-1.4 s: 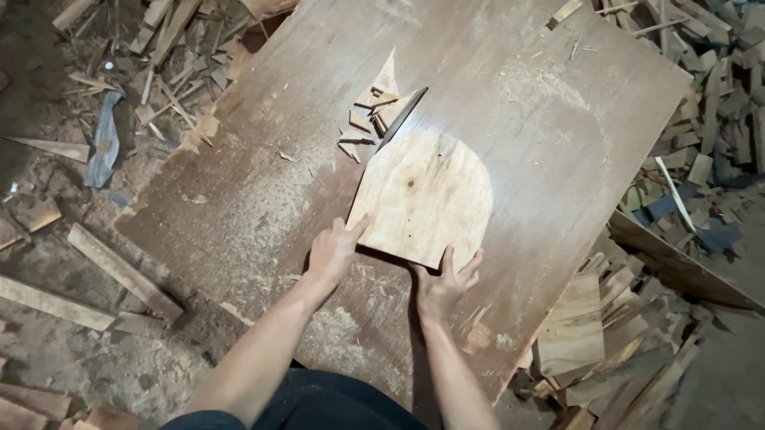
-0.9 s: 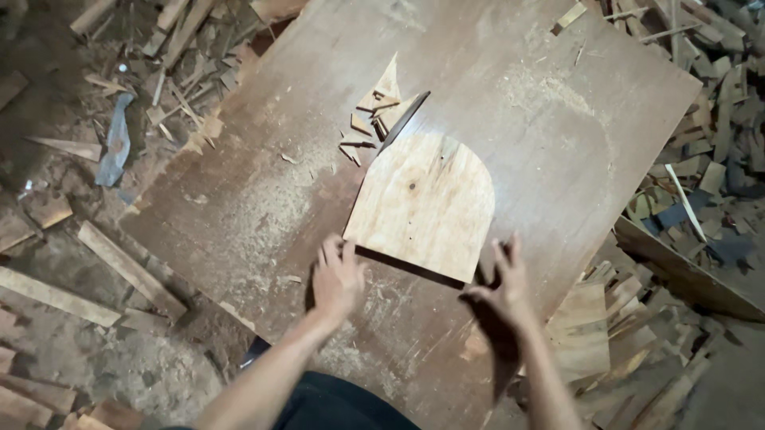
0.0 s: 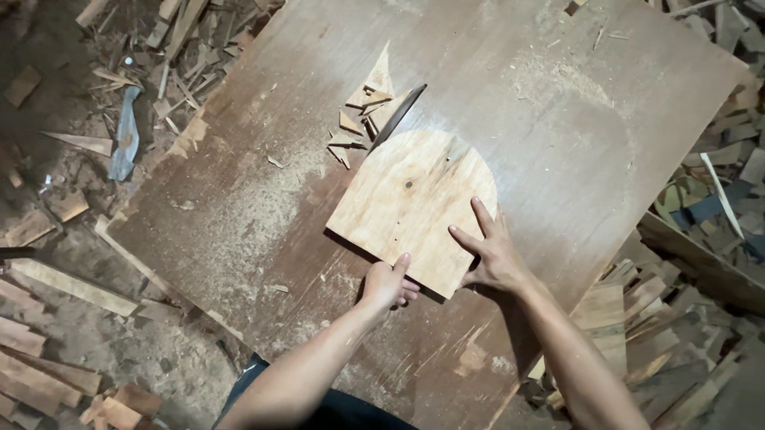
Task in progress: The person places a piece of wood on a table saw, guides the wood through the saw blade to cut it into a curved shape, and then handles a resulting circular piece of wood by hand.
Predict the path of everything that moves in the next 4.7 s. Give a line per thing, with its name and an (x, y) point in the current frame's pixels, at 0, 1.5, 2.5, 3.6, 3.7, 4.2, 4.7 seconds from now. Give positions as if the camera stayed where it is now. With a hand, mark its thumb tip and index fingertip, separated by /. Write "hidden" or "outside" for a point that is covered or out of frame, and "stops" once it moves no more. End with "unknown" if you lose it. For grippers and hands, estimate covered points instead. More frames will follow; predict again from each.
wooden board cut into a disc: (414, 210) (418, 197) (415, 212) (430, 187) (434, 184) (455, 156) (416, 206)
left hand: (405, 255)/(411, 289) (394, 237)/(393, 266) (382, 247)/(379, 275) (399, 279)/(404, 232) (403, 270)/(409, 225) (423, 229)/(427, 196) (398, 292)/(386, 251)
right hand: (453, 285)/(449, 229) (434, 281)/(446, 226) (417, 293)/(438, 240) (419, 271)/(448, 223) (425, 266)/(453, 216) (441, 236)/(470, 189) (428, 284)/(448, 234)

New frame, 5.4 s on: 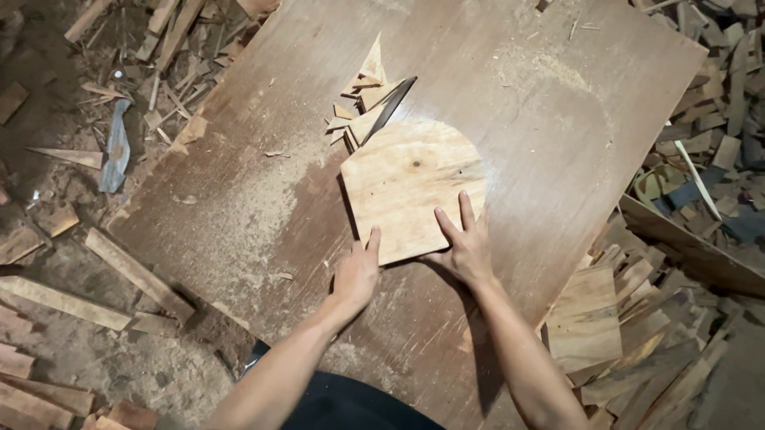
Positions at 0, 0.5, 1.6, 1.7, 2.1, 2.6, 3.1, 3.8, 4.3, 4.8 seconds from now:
wooden board cut into a disc: (414, 190) (416, 192) (417, 179) (418, 177) (427, 161) (422, 175) (419, 182) (414, 193) stops
left hand: (366, 263)/(373, 228) (366, 265)/(371, 226) (351, 239)/(367, 206) (348, 232)/(367, 200) (356, 202)/(362, 178) (404, 225)/(411, 243) (398, 228)/(403, 246) (392, 236)/(405, 262) (400, 231)/(404, 260) (397, 237)/(398, 262)
right hand: (419, 258)/(438, 212) (409, 260)/(435, 216) (401, 244)/(431, 205) (398, 241)/(430, 203) (395, 226)/(432, 191) (442, 244)/(453, 186) (432, 243)/(448, 198) (428, 260)/(444, 214) (419, 258)/(445, 213) (418, 260)/(439, 220)

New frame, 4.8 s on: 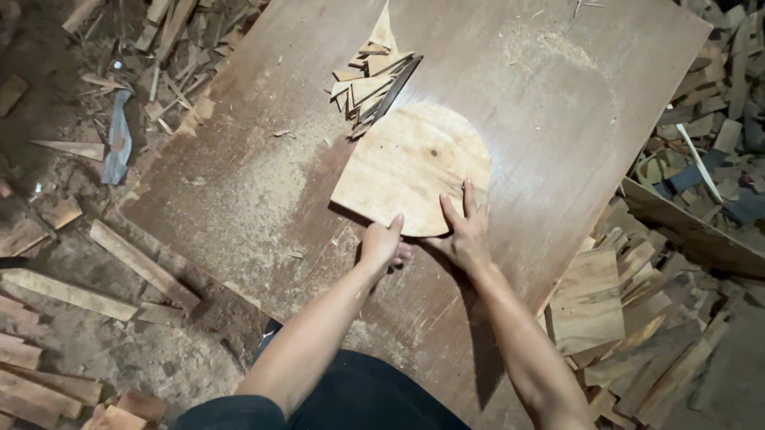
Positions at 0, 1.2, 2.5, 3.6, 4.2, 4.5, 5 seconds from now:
wooden board cut into a disc: (416, 172) (430, 155) (422, 166) (432, 164) (447, 141) (454, 132) (429, 176)
left hand: (400, 215)/(402, 241) (423, 200)/(415, 224) (417, 213)/(420, 242) (418, 206)/(414, 236) (439, 187)/(431, 216) (445, 174)/(437, 205) (418, 221)/(417, 251)
right hand: (423, 237)/(443, 195) (419, 221)/(455, 182) (458, 228)/(467, 174) (445, 233)/(464, 183) (456, 209)/(477, 161) (463, 198)/(485, 152) (435, 242)/(457, 197)

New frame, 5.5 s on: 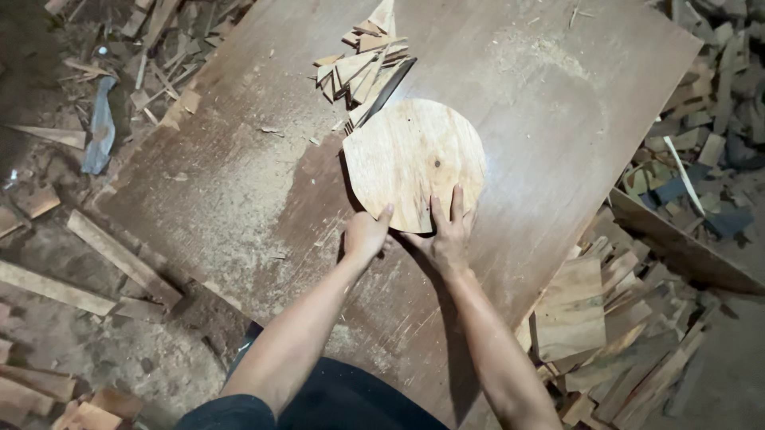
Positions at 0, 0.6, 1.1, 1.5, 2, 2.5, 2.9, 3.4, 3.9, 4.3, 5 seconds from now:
wooden board cut into a disc: (415, 165) (423, 157) (416, 176) (412, 174) (409, 176) (416, 170) (429, 144) (410, 173) (417, 169) (413, 183) (432, 165)
left hand: (392, 205)/(389, 235) (407, 204)/(402, 235) (399, 223)/(399, 250) (401, 225)/(404, 251) (392, 227)/(394, 256) (392, 214)/(390, 242) (391, 183)/(390, 210) (385, 221)/(386, 248) (380, 207)/(377, 238) (379, 227)/(378, 255) (381, 193)/(372, 210)
right hand: (400, 233)/(435, 193) (408, 228)/(442, 191) (414, 256)/(438, 214) (443, 239)/(444, 186) (434, 241)/(443, 186) (430, 236)/(444, 186) (431, 213)/(457, 169) (430, 238)/(443, 192) (415, 241)/(444, 197) (420, 253)/(441, 207) (409, 233)/(447, 194)

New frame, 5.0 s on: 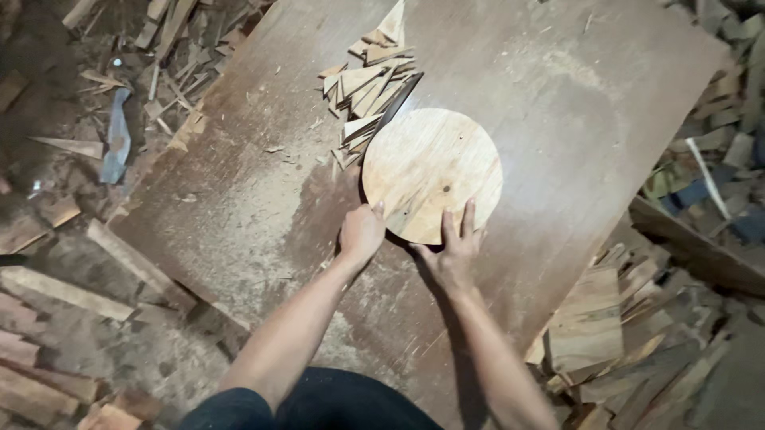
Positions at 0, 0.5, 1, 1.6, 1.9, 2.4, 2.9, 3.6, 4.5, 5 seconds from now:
wooden board cut into a disc: (432, 176) (428, 188) (424, 194) (350, 257) (327, 277) (334, 336) (315, 386) (297, 408) outside outside
left hand: (380, 205)/(372, 220) (377, 216)/(372, 230) (382, 238)/(372, 251) (280, 254)/(273, 249) (275, 267)/(275, 253) (258, 368)/(256, 327) (232, 392)/(258, 357) (258, 425)/(281, 407) outside outside
right hand: (410, 246)/(447, 206) (407, 258)/(443, 219) (408, 266)/(441, 230) (459, 355)/(479, 339) (373, 351)/(390, 323) (383, 393)/(409, 368) outside/(388, 429) outside outside outside

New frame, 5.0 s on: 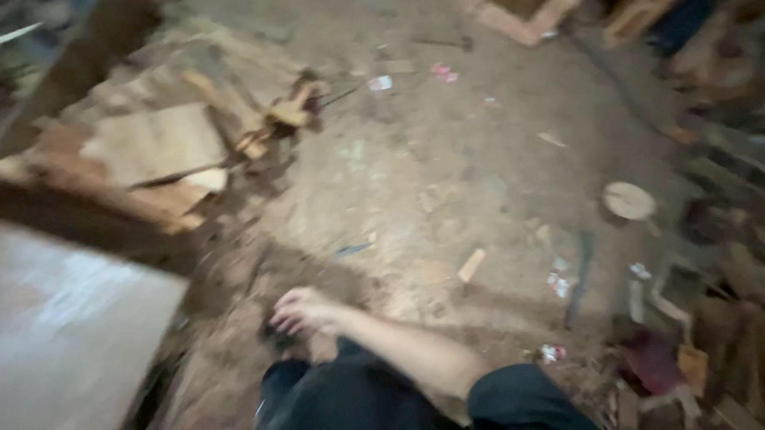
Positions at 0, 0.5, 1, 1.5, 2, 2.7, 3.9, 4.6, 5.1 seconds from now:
square wooden board: (160, 143) (160, 143) (160, 143) (163, 160) (169, 140) (272, 165) outside outside outside
left hand: (281, 385)/(280, 392) (226, 363)/(215, 370) (198, 318)/(178, 314) (221, 336)/(189, 347) (225, 318)/(197, 326) (308, 298)/(307, 294) outside outside outside
right hand: (281, 307)/(276, 306) (297, 283)/(293, 282) (295, 226)/(305, 222) (251, 185)/(260, 186) (256, 155)/(255, 159) (375, 179)/(364, 177) outside outside outside

